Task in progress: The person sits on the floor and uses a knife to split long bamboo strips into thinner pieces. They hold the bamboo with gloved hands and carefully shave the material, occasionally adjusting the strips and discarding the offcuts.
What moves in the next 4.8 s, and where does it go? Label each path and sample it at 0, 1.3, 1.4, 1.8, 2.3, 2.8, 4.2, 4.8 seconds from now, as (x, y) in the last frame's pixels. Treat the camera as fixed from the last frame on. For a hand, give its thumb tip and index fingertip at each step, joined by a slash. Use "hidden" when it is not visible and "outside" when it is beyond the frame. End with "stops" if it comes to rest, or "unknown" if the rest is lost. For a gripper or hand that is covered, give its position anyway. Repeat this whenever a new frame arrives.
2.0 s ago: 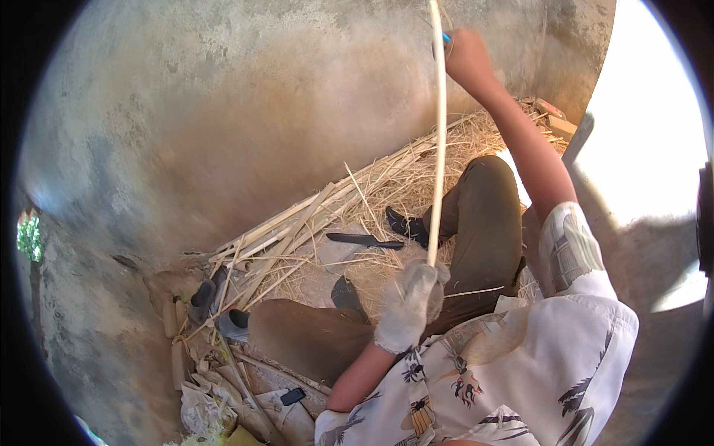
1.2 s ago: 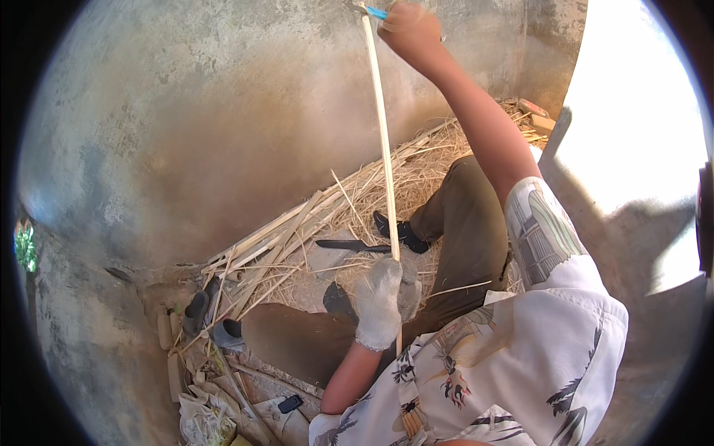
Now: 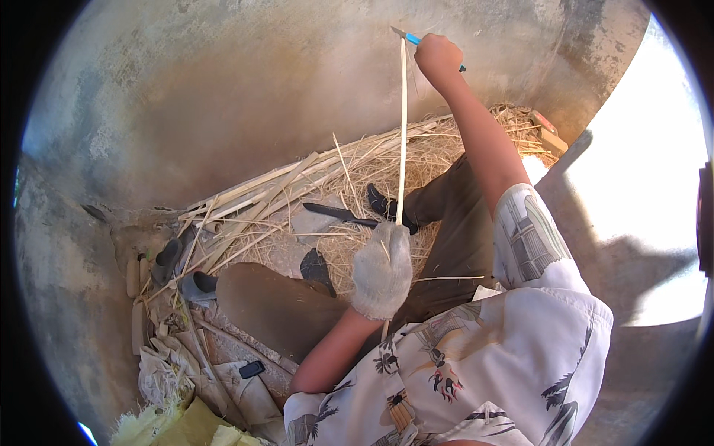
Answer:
long thin bamboo strip: (402, 184) (317, 201) (321, 193) (396, 203) (321, 202) (341, 199) (337, 190) (346, 191)
blue utility knife: (422, 45) (333, 181) (335, 165) (415, 78) (333, 180) (351, 121) (351, 66) (364, 59)
left hand: (399, 231)/(398, 234) (319, 210)/(324, 219) (330, 211)/(329, 218) (395, 238)/(391, 247) (326, 203)/(333, 211) (346, 210)/(344, 215) (334, 218)/(350, 225) (342, 229)/(353, 233)
right hand: (424, 51)/(425, 55) (340, 180)/(343, 180) (342, 163)/(343, 163) (417, 87)/(418, 89) (343, 182)/(345, 180) (356, 123)/(357, 126) (356, 71)/(356, 75) (369, 65)/(369, 68)

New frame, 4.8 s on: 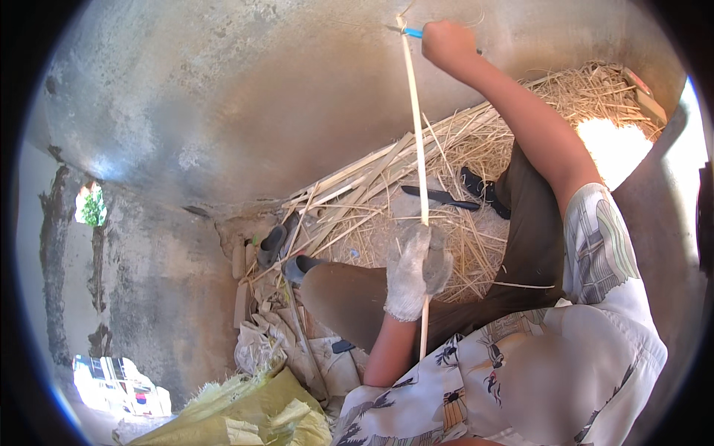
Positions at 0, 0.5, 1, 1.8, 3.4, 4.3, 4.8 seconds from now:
long thin bamboo strip: (423, 190) (410, 200) (417, 185) (386, 190) (443, 193) (411, 205) (434, 205)
blue utility knife: (425, 36) (410, 67) (438, 71) (390, 107) (445, 41) (414, 89) (451, 62)
left hand: (419, 230)/(432, 233) (412, 235)/(422, 240) (423, 226)/(432, 229) (393, 209)/(403, 214) (448, 225)/(442, 239) (418, 218)/(410, 223) (439, 222)/(432, 227)
right hand: (432, 42)/(434, 45) (424, 76)/(426, 78) (447, 76)/(452, 79) (390, 112)/(393, 109) (453, 47)/(454, 49) (418, 94)/(418, 97) (461, 67)/(461, 68)

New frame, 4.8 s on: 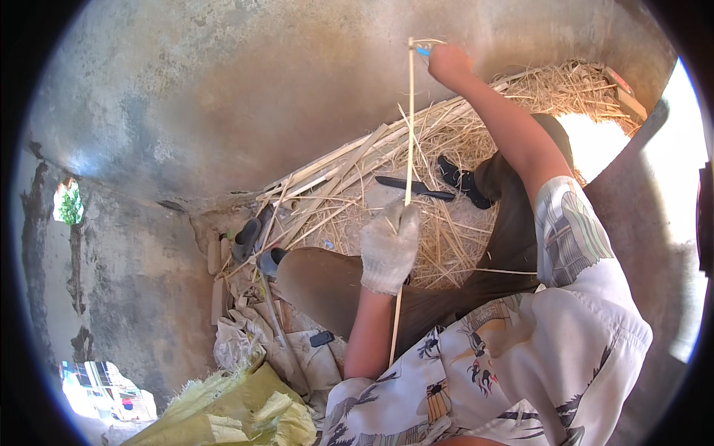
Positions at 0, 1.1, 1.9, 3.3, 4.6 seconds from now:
long thin bamboo strip: (408, 192) (395, 187) (351, 192) (390, 180) (428, 183)
blue utility knife: (428, 54) (400, 61) (369, 140) (392, 61) (440, 39)
left hand: (414, 209)/(407, 214) (404, 208)/(399, 214) (359, 203)/(371, 211) (399, 208)/(410, 221) (434, 221)/(440, 232)
right hand: (438, 58)/(439, 59) (406, 66)/(408, 68) (378, 139)/(381, 138) (399, 65)/(400, 68) (446, 42)/(446, 44)

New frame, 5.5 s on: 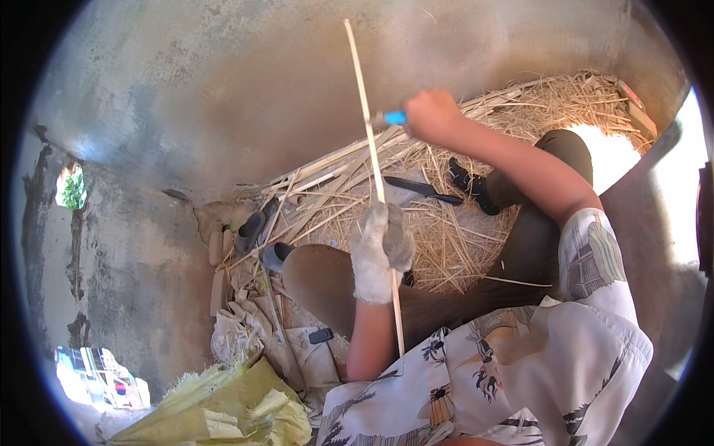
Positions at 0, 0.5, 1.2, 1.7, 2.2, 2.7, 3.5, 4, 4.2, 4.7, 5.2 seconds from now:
long thin bamboo strip: (378, 184) (419, 182) (370, 182) (422, 177) (380, 186) (383, 190) (392, 182) (395, 187) (420, 189) (372, 200) (420, 194)
blue utility knife: (404, 117) (423, 46) (388, 128) (429, 35) (387, 79) (398, 114) (401, 80) (397, 75) (423, 35) (388, 160) (425, 49)
left hand: (382, 206)/(398, 214) (424, 214)/(430, 223) (378, 210)/(391, 215) (425, 225)/(436, 236) (383, 224)/(399, 233) (385, 214)/(398, 222) (406, 223)/(410, 232) (406, 230)/(409, 237) (426, 239)/(424, 239) (381, 217)/(386, 225) (428, 233)/(427, 236)
right hand: (413, 120)/(414, 120) (430, 57)/(431, 60) (391, 120)/(395, 121) (436, 38)/(439, 40) (396, 81)/(397, 83) (404, 110)/(408, 113) (411, 82)/(413, 85) (406, 76)/(409, 78) (432, 39)/(432, 41) (401, 156)/(405, 156) (433, 50)/(433, 53)

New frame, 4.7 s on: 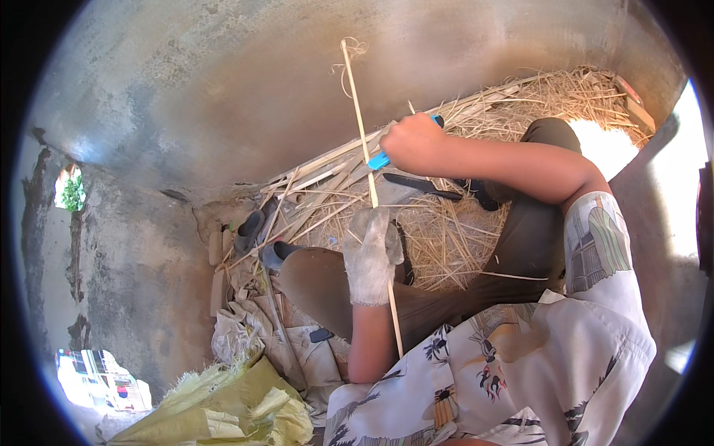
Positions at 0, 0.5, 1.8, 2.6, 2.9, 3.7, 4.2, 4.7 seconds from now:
long thin bamboo strip: (373, 195) (421, 188) (358, 203) (367, 188) (397, 186) (383, 192) (362, 190) (407, 180)
blue utility knife: (388, 155) (423, 45) (377, 178) (387, 151) (399, 57) (379, 73) (376, 147) (409, 31)
left hand: (382, 211)/(387, 220) (429, 227)/(428, 230) (353, 215)/(366, 217) (371, 211)/(389, 212) (408, 216)/(416, 223) (393, 213)/(405, 221) (360, 212)/(383, 213) (415, 231)/(425, 234)
right hand: (401, 151)/(405, 151) (431, 46)/(431, 48) (388, 171)/(389, 168) (396, 151)/(396, 147) (408, 64)/(410, 66) (392, 75)/(394, 76) (390, 145)/(392, 146) (414, 39)/(415, 41)

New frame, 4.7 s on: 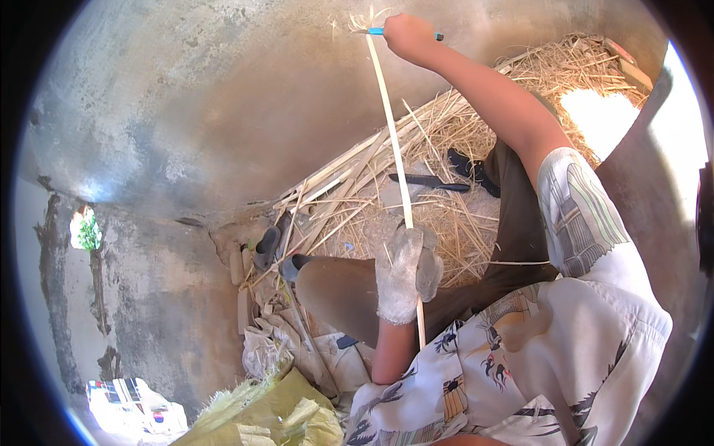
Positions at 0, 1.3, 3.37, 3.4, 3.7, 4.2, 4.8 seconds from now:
long thin bamboo strip: (402, 184) (391, 204) (301, 228) (306, 234) (316, 235) (279, 266) (354, 241)
blue utility knife: (387, 32) (395, 90) (342, 113) (340, 118) (356, 130) (380, 191) (459, 117)
left hand: (415, 234)/(427, 236) (393, 237)/(415, 238) (306, 268)/(320, 277) (311, 274)/(325, 284) (282, 295)/(272, 293) (226, 294)/(238, 272) (336, 226)/(352, 216)
right hand: (393, 39)/(395, 42) (352, 56)/(370, 59) (303, 105)/(308, 121) (302, 108)/(307, 124) (336, 126)/(336, 140) (362, 183)/(362, 192) (449, 102)/(449, 109)

